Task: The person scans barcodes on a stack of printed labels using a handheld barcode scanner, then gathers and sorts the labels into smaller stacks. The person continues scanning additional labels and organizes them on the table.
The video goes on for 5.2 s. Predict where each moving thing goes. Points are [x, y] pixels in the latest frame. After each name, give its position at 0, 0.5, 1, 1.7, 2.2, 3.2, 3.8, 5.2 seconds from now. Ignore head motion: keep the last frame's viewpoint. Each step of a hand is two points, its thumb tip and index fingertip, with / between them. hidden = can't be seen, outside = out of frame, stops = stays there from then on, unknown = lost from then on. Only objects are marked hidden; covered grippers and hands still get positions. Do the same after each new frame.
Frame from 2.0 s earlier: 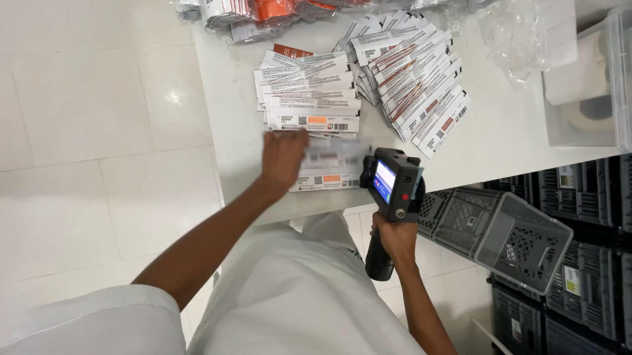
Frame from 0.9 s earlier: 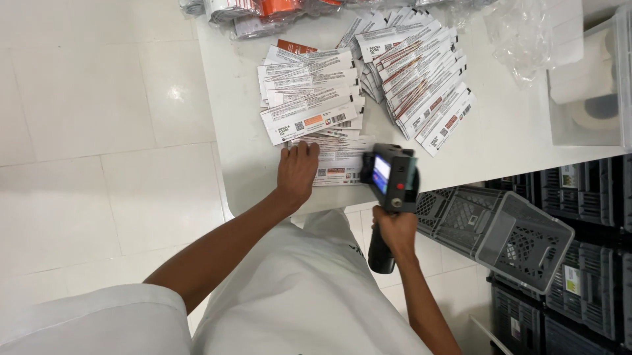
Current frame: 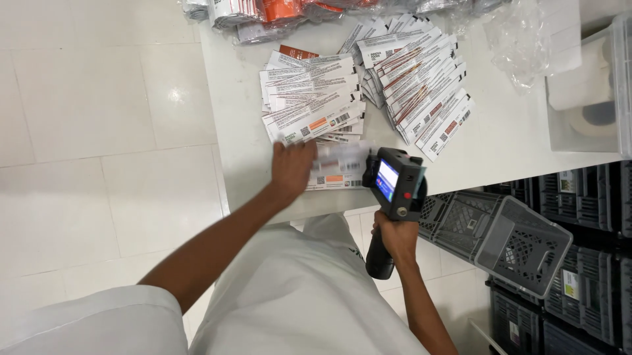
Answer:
black handheld scanner: [395, 187] [383, 189] [369, 188] [360, 191] [372, 189] [403, 190] [359, 186] [395, 188]
left hand: [309, 161]/[309, 156] [311, 169]/[314, 163] [308, 167]/[311, 161] [310, 176]/[313, 163] [317, 167]/[318, 150] [307, 174]/[312, 169] [308, 162]/[309, 161] [308, 170]/[313, 161]
right hand: [376, 218]/[374, 222] [368, 219]/[368, 223] [355, 218]/[358, 222] [350, 222]/[351, 227] [356, 219]/[356, 225] [380, 221]/[380, 223] [351, 217]/[354, 222] [374, 217]/[374, 223]

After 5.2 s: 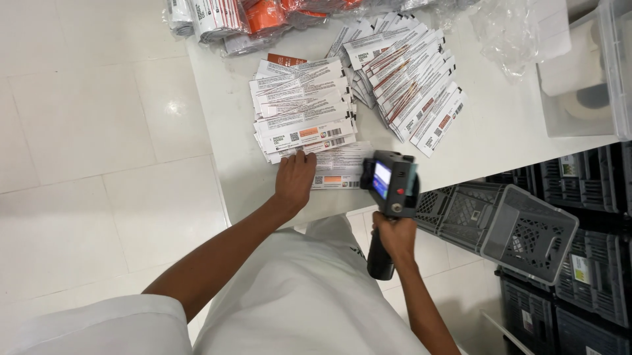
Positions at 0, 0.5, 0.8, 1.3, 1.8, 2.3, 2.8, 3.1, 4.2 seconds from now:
black handheld scanner: [391, 187] [359, 187] [395, 188] [385, 188] [367, 187] [357, 186] [404, 191] [361, 187] [384, 187]
loose pile of white printed labels: [303, 106] [303, 106] [303, 106] [303, 106] [303, 106] [303, 106] [307, 92] stops
left hand: [304, 175]/[309, 166] [307, 172]/[311, 161] [310, 164]/[312, 161] [307, 169]/[312, 168] [305, 174]/[307, 167] [308, 172]/[308, 160] [303, 122]/[301, 116] [317, 165]/[316, 151] [297, 139]/[300, 130]
right hand: [372, 217]/[372, 223] [347, 218]/[350, 225] [376, 218]/[374, 224] [369, 218]/[370, 223] [355, 218]/[357, 224] [348, 217]/[351, 224] [382, 223]/[384, 223] [353, 219]/[355, 223] [367, 215]/[366, 223]

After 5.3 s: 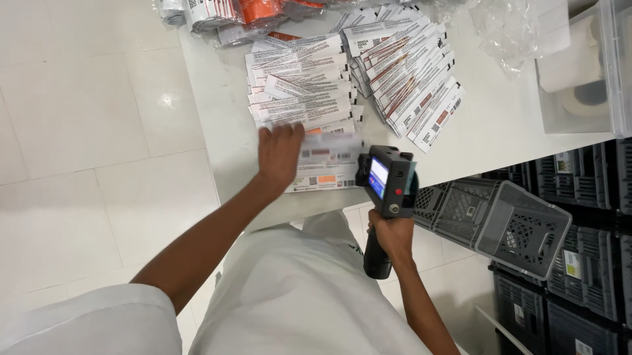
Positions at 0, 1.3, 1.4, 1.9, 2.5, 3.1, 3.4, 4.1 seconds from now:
black handheld scanner: [388, 186] [388, 183] [385, 185] [388, 182] [386, 184] [399, 183] [362, 179] [390, 187]
left hand: [292, 142]/[297, 135] [301, 165]/[303, 160] [291, 140]/[295, 133] [301, 161]/[305, 150] [295, 158]/[300, 149] [302, 174]/[308, 167] [307, 151]/[309, 139] [300, 109]/[300, 102]
right hand: [372, 215]/[370, 219] [369, 214]/[368, 219] [368, 215]/[367, 219] [369, 214]/[367, 219] [365, 215]/[364, 220] [376, 213]/[377, 216] [350, 210]/[351, 216] [371, 218]/[371, 219]

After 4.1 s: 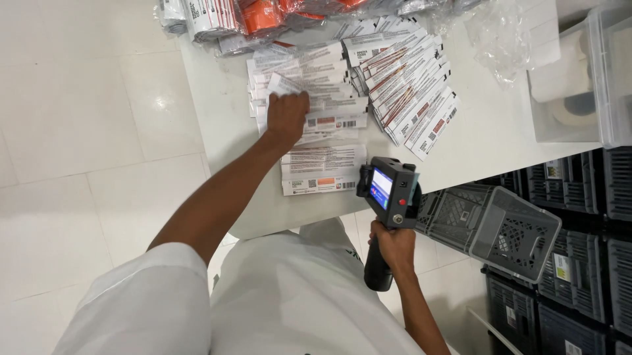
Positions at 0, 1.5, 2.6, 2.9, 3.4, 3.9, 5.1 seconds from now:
black handheld scanner: [390, 197] [350, 189] [350, 186] [390, 185] [355, 184] [372, 183] [377, 178]
left hand: [300, 117]/[301, 111] [299, 176]/[300, 162] [302, 176]/[302, 161] [300, 176]/[301, 166] [306, 171]/[305, 155] [297, 153]/[296, 141] [300, 175]/[303, 168]
right hand: [371, 227]/[372, 229] [346, 221]/[347, 226] [344, 217]/[349, 222] [374, 214]/[375, 217] [347, 218]/[350, 224] [360, 214]/[362, 220] [368, 209]/[372, 213]

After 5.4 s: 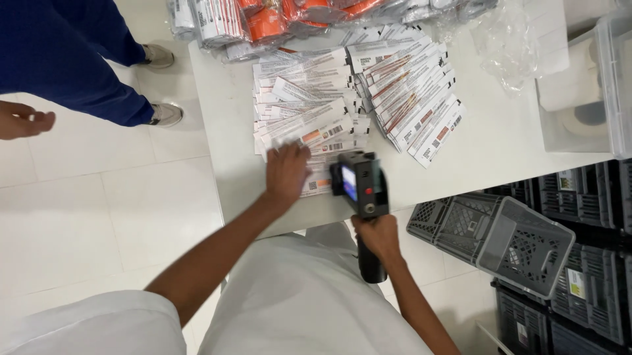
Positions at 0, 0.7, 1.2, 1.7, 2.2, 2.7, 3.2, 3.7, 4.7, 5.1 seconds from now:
black handheld scanner: [360, 188] [362, 185] [388, 186] [387, 182] [364, 182] [349, 185] [355, 185] [368, 183] [381, 183] [350, 181]
left hand: [308, 172]/[305, 159] [306, 159]/[304, 139] [293, 146]/[296, 137] [305, 175]/[305, 171] [302, 176]/[302, 168] [301, 177]/[302, 168] [304, 174]/[306, 165] [305, 157]/[304, 143] [298, 177]/[304, 170] [300, 172]/[304, 158]
right hand: [354, 221]/[357, 227] [354, 217]/[357, 222] [374, 215]/[373, 221] [369, 215]/[373, 217] [356, 213]/[362, 219] [345, 219]/[350, 224] [349, 218]/[353, 223] [357, 216]/[360, 222] [369, 215]/[372, 219] [344, 214]/[349, 218]

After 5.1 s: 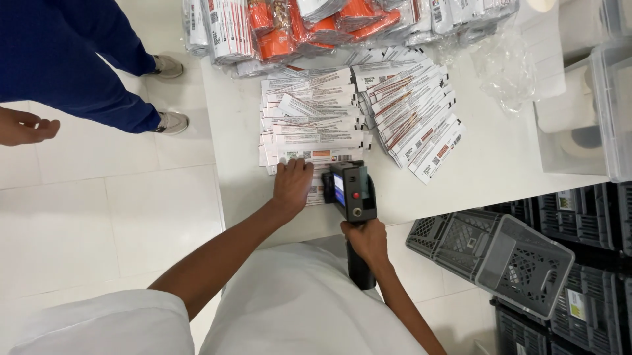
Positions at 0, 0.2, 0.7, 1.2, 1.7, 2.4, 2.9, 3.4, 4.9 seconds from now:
black handheld scanner: [352, 195] [372, 193] [390, 203] [376, 197] [360, 198] [351, 197] [353, 197] [364, 194] [387, 192]
left hand: [303, 184]/[307, 170] [306, 180]/[308, 177] [310, 124]/[314, 117] [305, 189]/[306, 185] [304, 195]/[305, 186] [302, 186]/[303, 174] [305, 188]/[304, 175] [306, 179]/[304, 165] [304, 181]/[304, 175]
right hand: [345, 227]/[350, 231] [361, 225]/[366, 229] [370, 236]/[369, 238] [364, 228]/[370, 231] [352, 230]/[358, 236] [348, 229]/[352, 236] [349, 230]/[354, 235] [355, 227]/[361, 233] [376, 222]/[376, 227]

